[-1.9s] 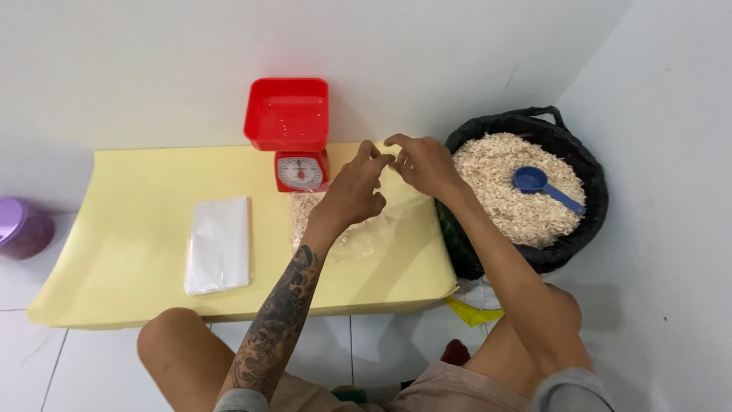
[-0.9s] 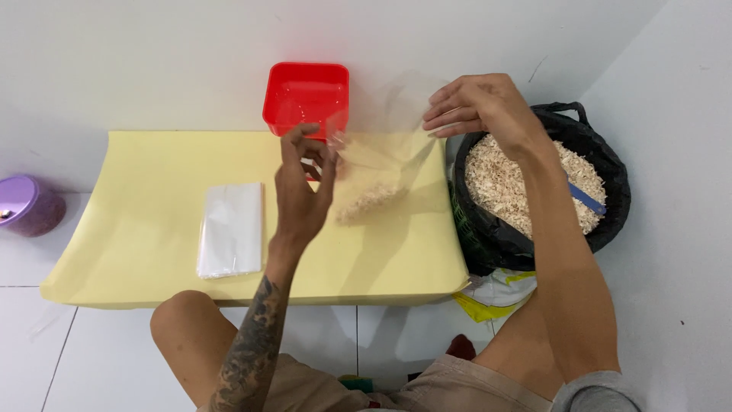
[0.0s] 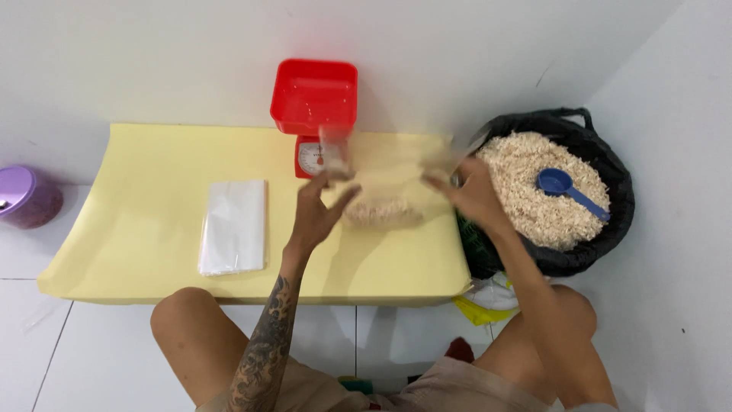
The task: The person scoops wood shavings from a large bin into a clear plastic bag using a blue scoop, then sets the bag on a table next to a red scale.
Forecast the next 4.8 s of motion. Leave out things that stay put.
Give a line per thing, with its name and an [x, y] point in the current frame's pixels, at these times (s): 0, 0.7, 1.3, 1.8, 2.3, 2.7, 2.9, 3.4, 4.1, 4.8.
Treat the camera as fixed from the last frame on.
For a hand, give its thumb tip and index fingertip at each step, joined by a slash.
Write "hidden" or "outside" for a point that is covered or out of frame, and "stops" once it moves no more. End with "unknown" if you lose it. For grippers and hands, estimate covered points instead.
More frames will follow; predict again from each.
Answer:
clear plastic bag with wood shavings: [383, 183] [386, 202] [394, 179] [378, 140] [391, 130] [389, 126] [389, 122] [381, 128] [396, 136] [390, 179]
left hand: [360, 192]/[352, 177] [360, 208]/[359, 199] [369, 156]/[378, 159] [363, 100]/[358, 114] [374, 82]/[369, 101] [369, 79]/[361, 100] [364, 79]/[358, 100] [311, 151]/[324, 117] [355, 151]/[373, 137] [355, 156]/[372, 165]
right hand: [420, 171]/[430, 179] [424, 191]/[421, 188] [436, 173]/[428, 158] [411, 186]/[410, 181] [415, 193]/[413, 142] [415, 159]/[415, 126] [413, 149]/[416, 116] [420, 109]/[412, 101] [446, 108]/[439, 104] [424, 148]/[477, 84]

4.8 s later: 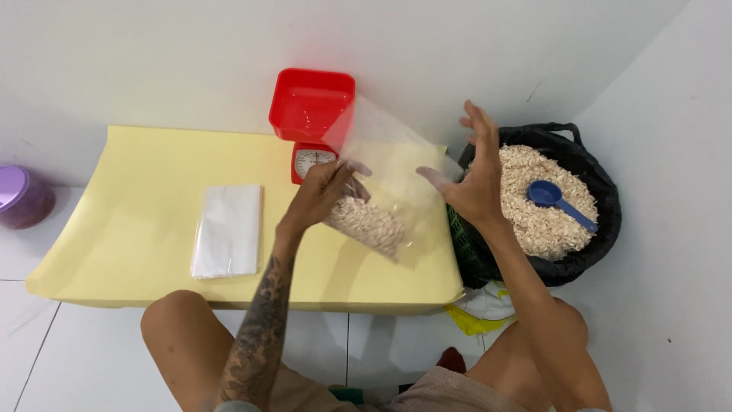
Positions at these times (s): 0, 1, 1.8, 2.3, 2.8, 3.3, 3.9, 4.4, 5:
clear plastic bag with wood shavings: [385, 189] [362, 218] [364, 219] [363, 220] [364, 222] [366, 214] [373, 225] stops
blue plastic scoop: [556, 200] [556, 200] [556, 200] [556, 200] [556, 200] [556, 200] [548, 202] [549, 164] [539, 184]
left hand: [352, 166]/[368, 176] [348, 239]/[350, 219] [404, 190]/[395, 170] [402, 174]/[396, 174] [409, 176]/[406, 175] [393, 164]/[389, 162] [416, 179]/[412, 177] stops
right hand: [418, 160]/[470, 101] [432, 215]/[423, 206] [421, 185]/[420, 181] [421, 198]/[436, 177] [436, 179]/[446, 179] [437, 192]/[435, 179] [553, 211]/[561, 212] [566, 182]/[566, 166] [554, 206]/[546, 194]

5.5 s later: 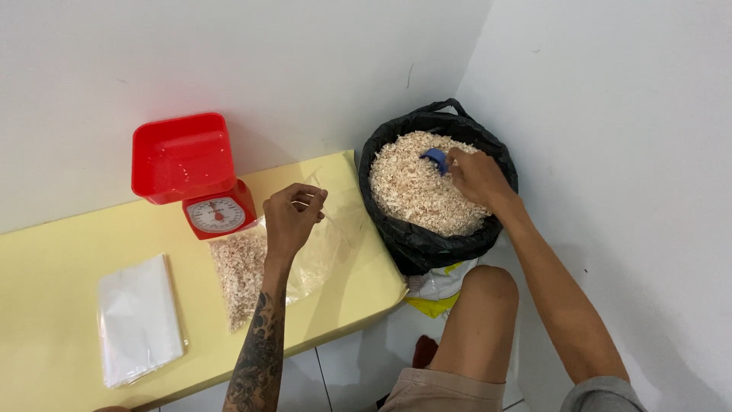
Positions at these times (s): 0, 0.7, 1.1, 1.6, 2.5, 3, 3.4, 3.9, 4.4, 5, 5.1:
blue plastic scoop: [438, 160] [447, 168] [441, 157] [451, 166] [385, 173] [321, 196] [375, 167] [427, 169] [470, 148] [457, 167] [457, 165]
left hand: [322, 196]/[319, 194] [320, 195]/[317, 194] [323, 195]/[320, 194] [322, 194]/[318, 192] [321, 193]/[317, 192] [298, 189]/[298, 187] [300, 190]/[298, 188] [308, 189]/[307, 190] stops
right hand: [456, 171]/[450, 165] [457, 166]/[450, 168] [453, 171]/[450, 162] [459, 165]/[453, 166] [402, 170]/[396, 169] [347, 204]/[343, 195] [394, 176]/[391, 171] [438, 180]/[436, 174] [481, 157]/[482, 158] [464, 167]/[461, 171] [466, 165]/[462, 169]

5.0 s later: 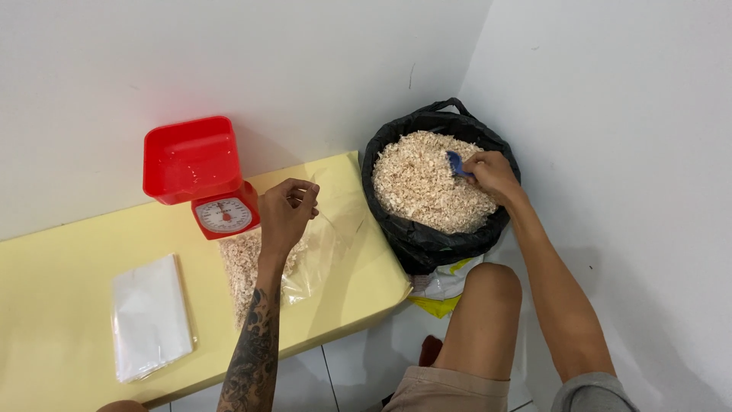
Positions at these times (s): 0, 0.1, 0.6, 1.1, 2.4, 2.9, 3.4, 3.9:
blue plastic scoop: [457, 166] [458, 164] [442, 159] [350, 193] [469, 149] [438, 172] [454, 165] [446, 162]
right hand: [465, 166]/[462, 170] [467, 163]/[464, 167] [452, 158]/[447, 163] [363, 197]/[361, 198] [482, 160]/[483, 160] [447, 177]/[442, 180] [466, 162]/[459, 165] [459, 163]/[450, 166]

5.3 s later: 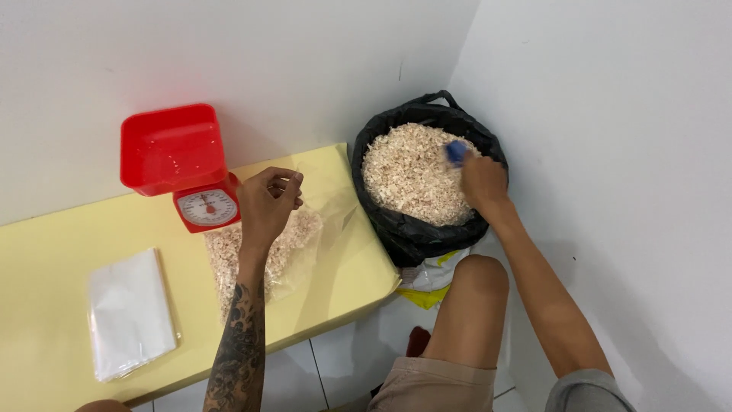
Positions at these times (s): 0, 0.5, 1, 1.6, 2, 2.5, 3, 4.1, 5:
clear plastic bag with wood shavings: [279, 248] [279, 249] [279, 247] [278, 246] [277, 246] [273, 249] [273, 245] [279, 241] [268, 202]
blue plastic scoop: [457, 153] [448, 160] [435, 157] [444, 163] [445, 156] [364, 177] [320, 184] [441, 179] [441, 179]
left hand: [298, 178]/[296, 178] [300, 180]/[297, 180] [300, 180]/[298, 180] [300, 180]/[298, 179] [300, 181]/[299, 180] [299, 181]/[299, 179] [292, 179]/[291, 178] [292, 184]/[276, 175] [231, 214]/[217, 220]
right hand: [472, 170]/[473, 160] [454, 170]/[459, 179] [448, 162]/[451, 178] [455, 163]/[451, 173] [458, 157]/[452, 162] [386, 171]/[378, 177] [353, 192]/[347, 186] [309, 164]/[297, 154] [339, 111]/[316, 115]

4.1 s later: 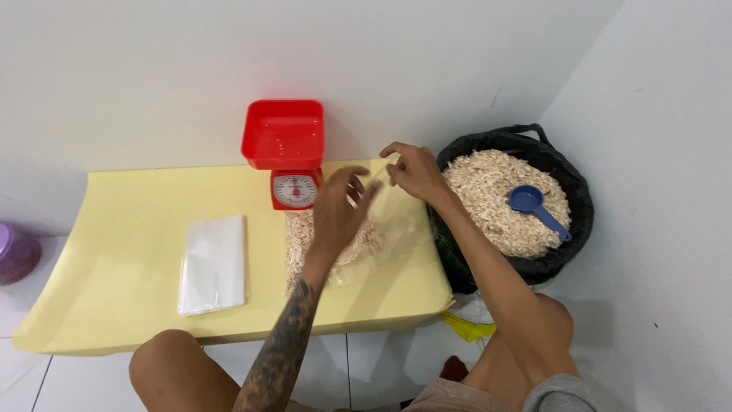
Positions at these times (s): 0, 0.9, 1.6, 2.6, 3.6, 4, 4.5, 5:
clear plastic bag with wood shavings: [349, 235] [360, 195] [362, 194] [375, 179] [384, 150] [394, 148] [407, 133] [389, 144]
left hand: [378, 185]/[365, 174] [327, 199]/[315, 202] [333, 210]/[323, 209] [345, 199]/[342, 210] [348, 202]/[355, 179] [351, 199]/[354, 174] [342, 205]/[346, 201] [361, 191]/[359, 192]
right hand: [392, 170]/[383, 160] [441, 127]/[417, 127] [409, 187]/[409, 182] [402, 190]/[400, 187] [418, 178]/[397, 182] [425, 175]/[405, 176] [441, 163]/[421, 162] [427, 158]/[411, 168]

